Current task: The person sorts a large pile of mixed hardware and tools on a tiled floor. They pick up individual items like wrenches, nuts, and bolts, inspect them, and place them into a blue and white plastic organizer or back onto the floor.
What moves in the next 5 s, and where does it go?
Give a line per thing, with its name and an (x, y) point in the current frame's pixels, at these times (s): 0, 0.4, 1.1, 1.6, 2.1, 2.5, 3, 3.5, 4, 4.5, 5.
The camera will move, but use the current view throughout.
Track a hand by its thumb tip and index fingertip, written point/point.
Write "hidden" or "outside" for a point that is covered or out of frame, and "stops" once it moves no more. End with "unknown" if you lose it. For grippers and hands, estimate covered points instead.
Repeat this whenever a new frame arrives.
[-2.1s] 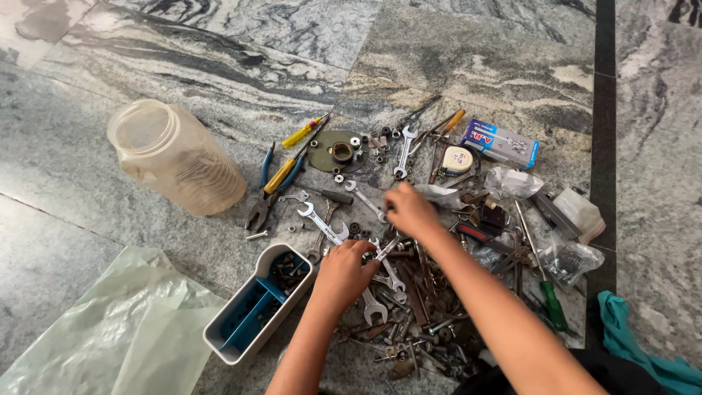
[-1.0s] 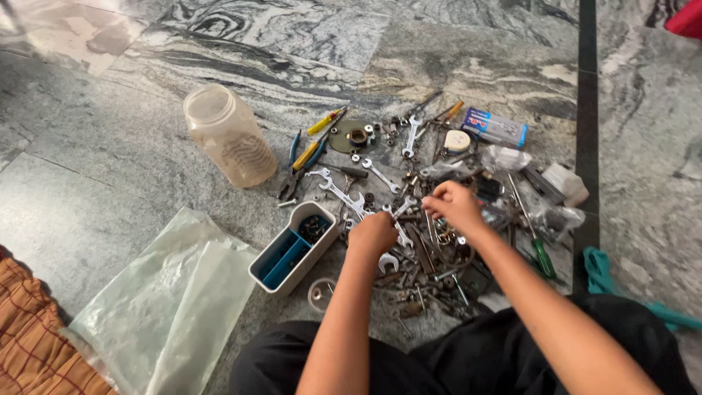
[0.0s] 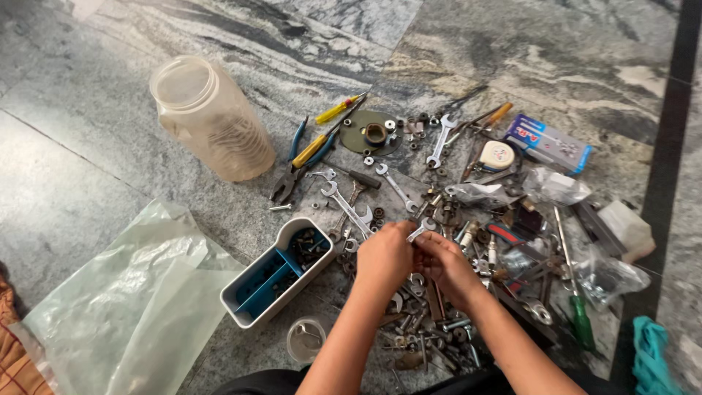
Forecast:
left hand: (406, 244)/(412, 228) (411, 238)/(410, 226) (352, 214)/(350, 202) (307, 219)/(313, 212) (266, 278)/(275, 270) (275, 273)/(280, 270) (276, 265)/(281, 256) (267, 267)/(274, 255) (301, 235)/(300, 231) (415, 264)/(413, 262) (429, 269)/(425, 266)
right hand: (422, 238)/(416, 242) (434, 225)/(421, 241) (572, 216)/(547, 200) (484, 223)/(482, 205) (467, 218)/(465, 207) (460, 222)/(458, 210) (447, 223)/(446, 214) (446, 217)/(445, 208) (436, 216)/(435, 204) (415, 226)/(418, 210) (411, 222)/(412, 199)

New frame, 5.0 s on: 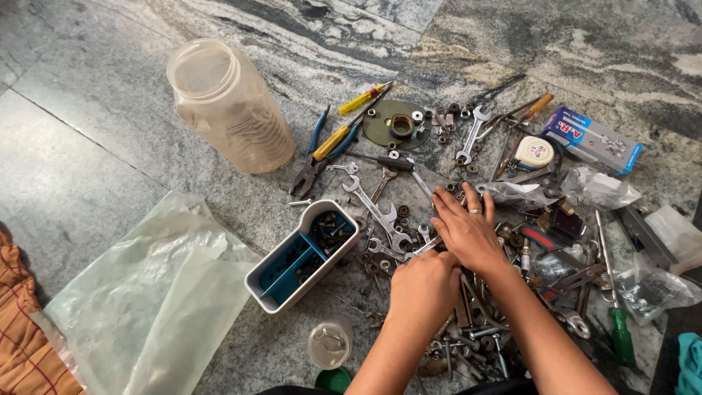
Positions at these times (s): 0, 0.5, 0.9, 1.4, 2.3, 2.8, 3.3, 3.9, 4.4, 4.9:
left hand: (455, 271)/(451, 267) (451, 268)/(448, 264) (455, 271)/(450, 266) (408, 235)/(400, 210) (338, 229)/(332, 233) (273, 251)/(275, 242) (348, 229)/(349, 223) (384, 242)/(381, 236) (386, 241)/(384, 237) (394, 251)/(392, 243)
right hand: (435, 220)/(437, 196) (435, 220)/(445, 195) (435, 221)/(443, 193) (470, 210)/(443, 199) (461, 222)/(443, 216) (499, 201)/(487, 194) (443, 241)/(416, 219) (433, 242)/(405, 226) (439, 234)/(417, 223) (442, 227)/(427, 203)

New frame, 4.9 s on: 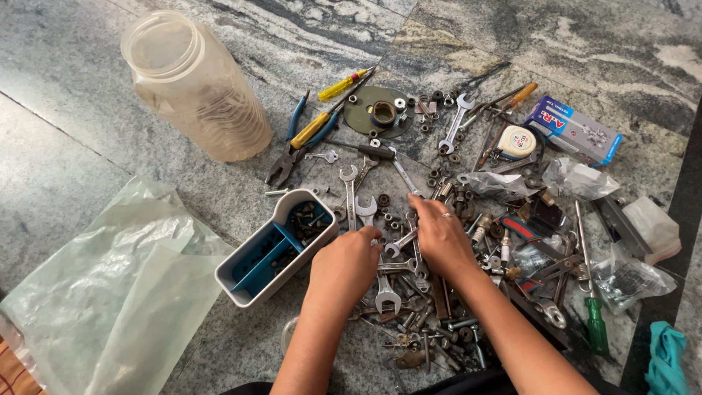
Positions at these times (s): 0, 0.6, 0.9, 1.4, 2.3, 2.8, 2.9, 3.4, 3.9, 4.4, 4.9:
left hand: (377, 247)/(375, 237) (388, 258)/(382, 244) (390, 269)/(378, 260) (391, 270)/(380, 258) (393, 274)/(378, 261) (382, 235)/(378, 223) (385, 233)/(381, 228) (336, 229)/(330, 224) (260, 243)/(256, 245) (259, 233)/(251, 247) (385, 249)/(378, 250)
right hand: (426, 221)/(411, 196) (398, 234)/(394, 223) (400, 231)/(398, 220) (398, 232)/(402, 227) (400, 233)/(402, 232) (399, 228)/(403, 217) (396, 231)/(402, 219) (397, 233)/(397, 218) (427, 208)/(424, 201) (410, 222)/(408, 215) (400, 247)/(394, 236)

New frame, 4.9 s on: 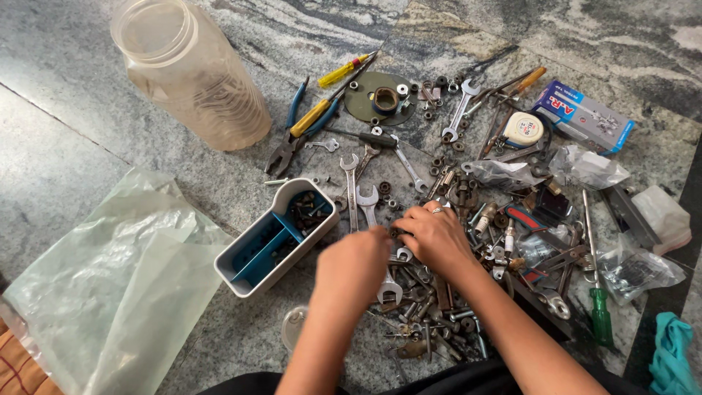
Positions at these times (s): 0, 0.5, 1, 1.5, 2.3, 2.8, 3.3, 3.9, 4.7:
left hand: (388, 240)/(381, 241) (386, 235)/(379, 224) (392, 228)/(386, 220) (281, 241)/(275, 244) (273, 246)/(279, 244) (316, 228)/(327, 227) (379, 235)/(375, 231) (379, 233)/(377, 227) (272, 258)/(283, 253)
right hand: (404, 238)/(398, 226) (402, 225)/(406, 218) (399, 220)/(396, 211) (418, 207)/(411, 202) (403, 233)/(400, 227) (398, 242)/(396, 227) (393, 233)/(398, 226) (391, 233)/(393, 219) (398, 246)/(394, 241)

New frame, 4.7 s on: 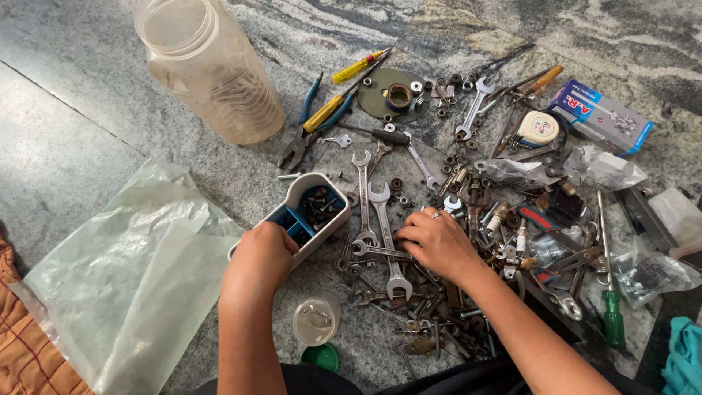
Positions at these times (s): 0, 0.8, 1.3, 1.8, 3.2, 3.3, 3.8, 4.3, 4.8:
left hand: (281, 254)/(292, 249) (295, 237)/(310, 229) (299, 226)/(310, 226) (312, 226)/(320, 225) (409, 233)/(399, 217) (408, 232)/(398, 220) (366, 220)/(356, 215) (264, 234)/(265, 233) (266, 231)/(267, 228)
right hand: (406, 244)/(402, 238) (404, 245)/(405, 241) (447, 198)/(443, 195) (413, 246)/(414, 237) (431, 199)/(409, 202) (432, 199)/(409, 204) (432, 205)/(417, 204) (424, 208)/(414, 204) (422, 200)/(420, 212)

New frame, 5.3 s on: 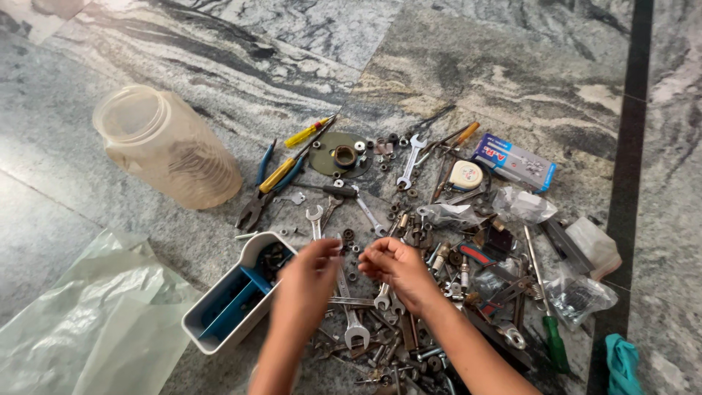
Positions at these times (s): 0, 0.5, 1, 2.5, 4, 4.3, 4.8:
left hand: (340, 261)/(338, 244) (363, 275)/(360, 256) (356, 269)/(348, 269) (225, 281)/(231, 275) (366, 262)/(363, 250) (367, 263)/(363, 246) (370, 263)/(365, 252)
right hand: (372, 250)/(371, 252) (374, 249)/(364, 243) (378, 236)/(348, 244) (413, 258)/(409, 248) (382, 244)/(378, 244) (379, 252)/(370, 233) (384, 246)/(379, 229)

